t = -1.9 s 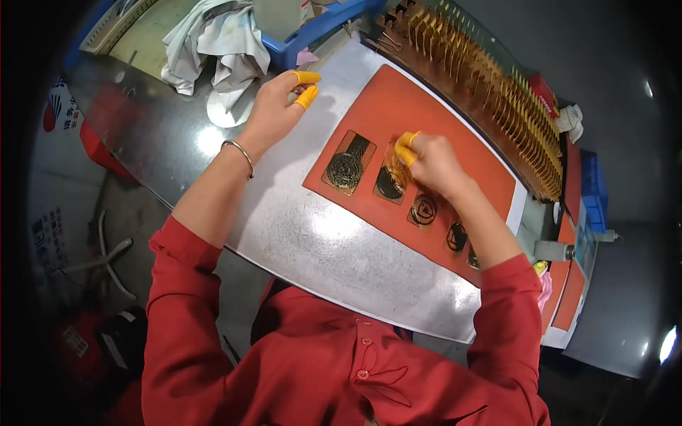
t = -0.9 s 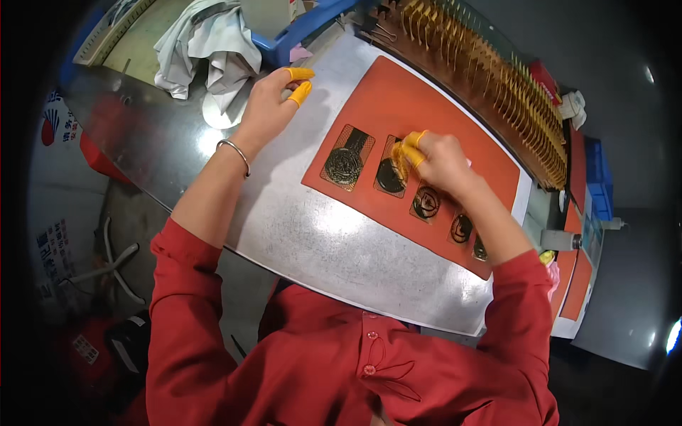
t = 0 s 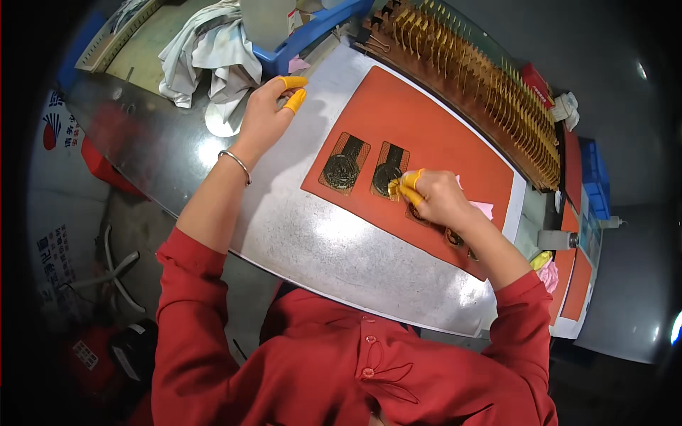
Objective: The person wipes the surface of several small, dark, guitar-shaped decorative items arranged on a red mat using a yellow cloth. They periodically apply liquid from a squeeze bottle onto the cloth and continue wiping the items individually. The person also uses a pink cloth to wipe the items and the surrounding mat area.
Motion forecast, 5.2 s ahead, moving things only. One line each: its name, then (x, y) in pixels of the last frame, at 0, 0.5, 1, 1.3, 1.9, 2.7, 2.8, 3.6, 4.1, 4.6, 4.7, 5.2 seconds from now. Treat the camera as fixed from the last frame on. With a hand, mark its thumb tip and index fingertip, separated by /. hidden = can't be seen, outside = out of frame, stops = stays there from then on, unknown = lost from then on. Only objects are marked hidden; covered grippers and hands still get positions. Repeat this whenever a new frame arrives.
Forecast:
pink wiping cloth: (473, 208) (438, 162) (446, 200) (421, 172) (404, 224) (468, 293) (477, 291) (346, 16) (339, 9) (334, 15) (331, 12) (523, 140)
left hand: (301, 96)/(303, 85) (303, 100)/(307, 87) (307, 100)/(310, 88) (312, 100)/(314, 88) (315, 117)/(315, 85) (356, 192)/(383, 134) (341, 168)/(355, 114) (285, 28)/(254, 8) (284, 26)/(255, 11) (282, 26)/(255, 11) (280, 26)/(253, 11) (282, 53)/(248, 20)
right hand: (408, 187)/(408, 182) (380, 172)/(382, 171) (379, 199)/(380, 195) (358, 168)/(361, 163) (338, 256)/(337, 252) (482, 260)/(479, 262) (491, 253)/(487, 254) outside outside outside outside (520, 71)/(512, 84)

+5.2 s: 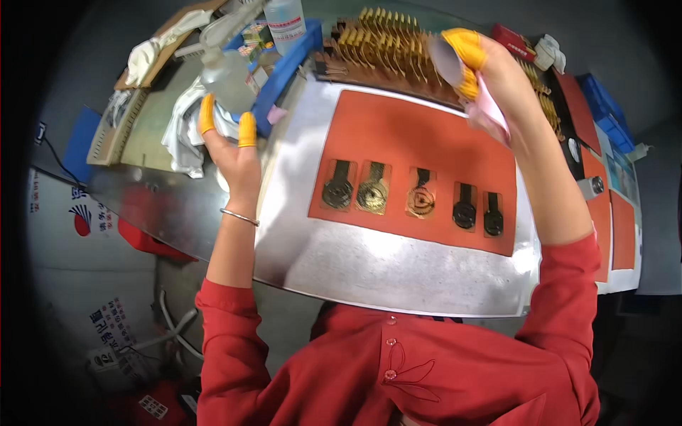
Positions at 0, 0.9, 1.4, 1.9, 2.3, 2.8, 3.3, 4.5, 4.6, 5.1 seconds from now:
pink wiping cloth: (480, 104) (483, 212) (484, 209) (484, 217) (479, 205) (489, 215) (486, 204) (492, 206) (491, 197) (483, 178)
left hand: (250, 113)/(214, 97) (289, 128)/(273, 109) (288, 129)/(271, 110) (289, 127)/(274, 108) (288, 128)/(276, 111) stops
right hand: (446, 39)/(444, 56) (421, 193)/(422, 190) (417, 186)/(422, 185) (419, 192)/(425, 192) (419, 191)/(424, 189) (423, 195)/(428, 196) (423, 201)/(424, 199) (427, 206)/(433, 204) (428, 190)/(429, 187) (428, 182)/(431, 180)

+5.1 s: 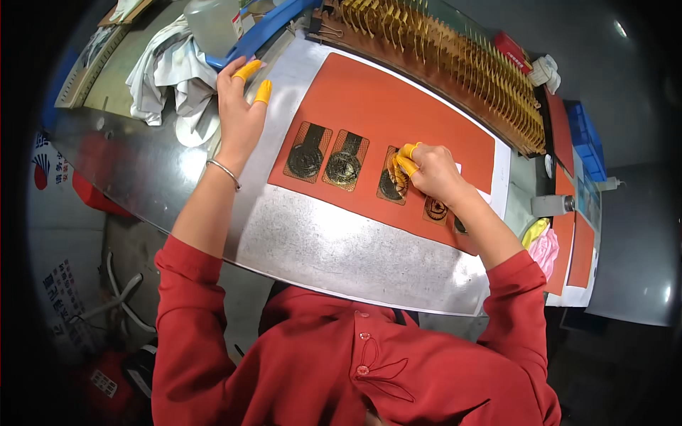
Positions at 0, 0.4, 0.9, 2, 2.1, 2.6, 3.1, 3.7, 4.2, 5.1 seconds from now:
pink wiping cloth: (460, 173) (471, 200) (472, 203) (465, 204) (465, 206) (471, 210) (468, 198) (474, 194) (475, 197) (470, 191)
right hand: (403, 167)/(406, 165) (401, 189)/(403, 186) (411, 182)/(410, 178) (406, 200)/(406, 197) (396, 198)/(395, 194) (404, 186)/(408, 183) (402, 161)/(408, 159) (410, 151)/(413, 150) (408, 155)/(410, 153) (399, 172)/(404, 170)

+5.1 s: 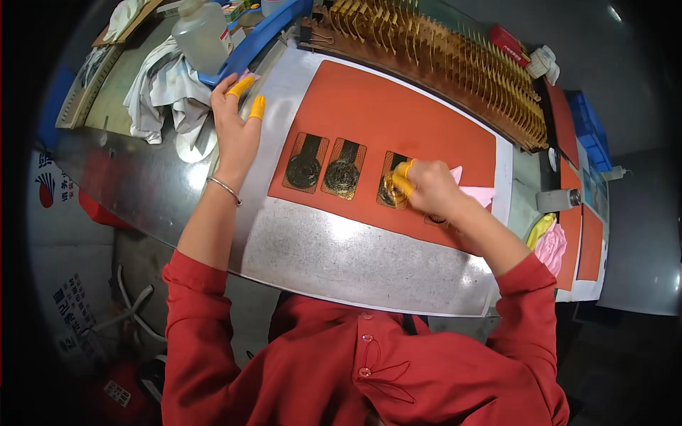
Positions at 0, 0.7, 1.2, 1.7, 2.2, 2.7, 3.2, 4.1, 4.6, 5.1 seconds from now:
pink wiping cloth: (473, 193) (464, 205) (463, 187) (468, 202) (459, 211) (425, 198) (422, 194) (394, 183) (301, 41) (270, 28)
left hand: (258, 102)/(250, 82) (260, 100)/(252, 81) (261, 99)/(253, 80) (260, 99)/(255, 79) (266, 99)/(256, 80) (266, 99)/(258, 79) (269, 99)/(259, 82) (257, 92)/(254, 81) (215, 54)/(175, 47) (229, 47)/(198, 39)
right hand: (401, 177)/(406, 174) (395, 199)/(396, 197) (390, 182)/(393, 179) (399, 201)/(403, 198) (381, 205)/(382, 201) (342, 187)/(349, 183) (334, 191)/(336, 187) (316, 192)/(316, 187) outside outside

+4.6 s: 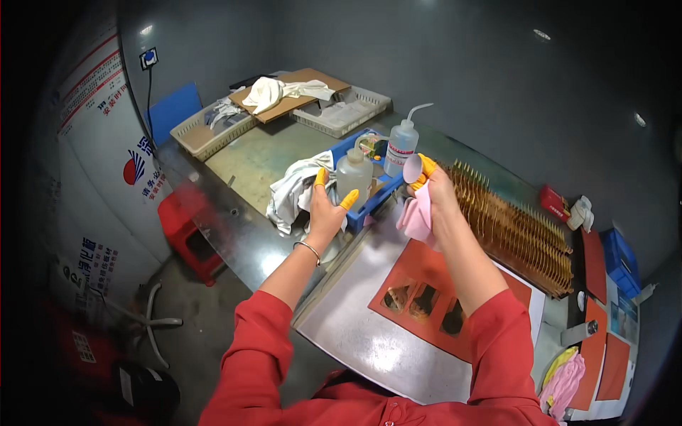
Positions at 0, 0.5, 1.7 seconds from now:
pink wiping cloth: (416, 211) (397, 193) (438, 196)
left hand: (355, 194)/(324, 171) (363, 192)/(341, 174) (352, 186)/(333, 173)
right hand: (421, 157)/(413, 156) (399, 143)/(392, 139) (436, 143)/(427, 151)

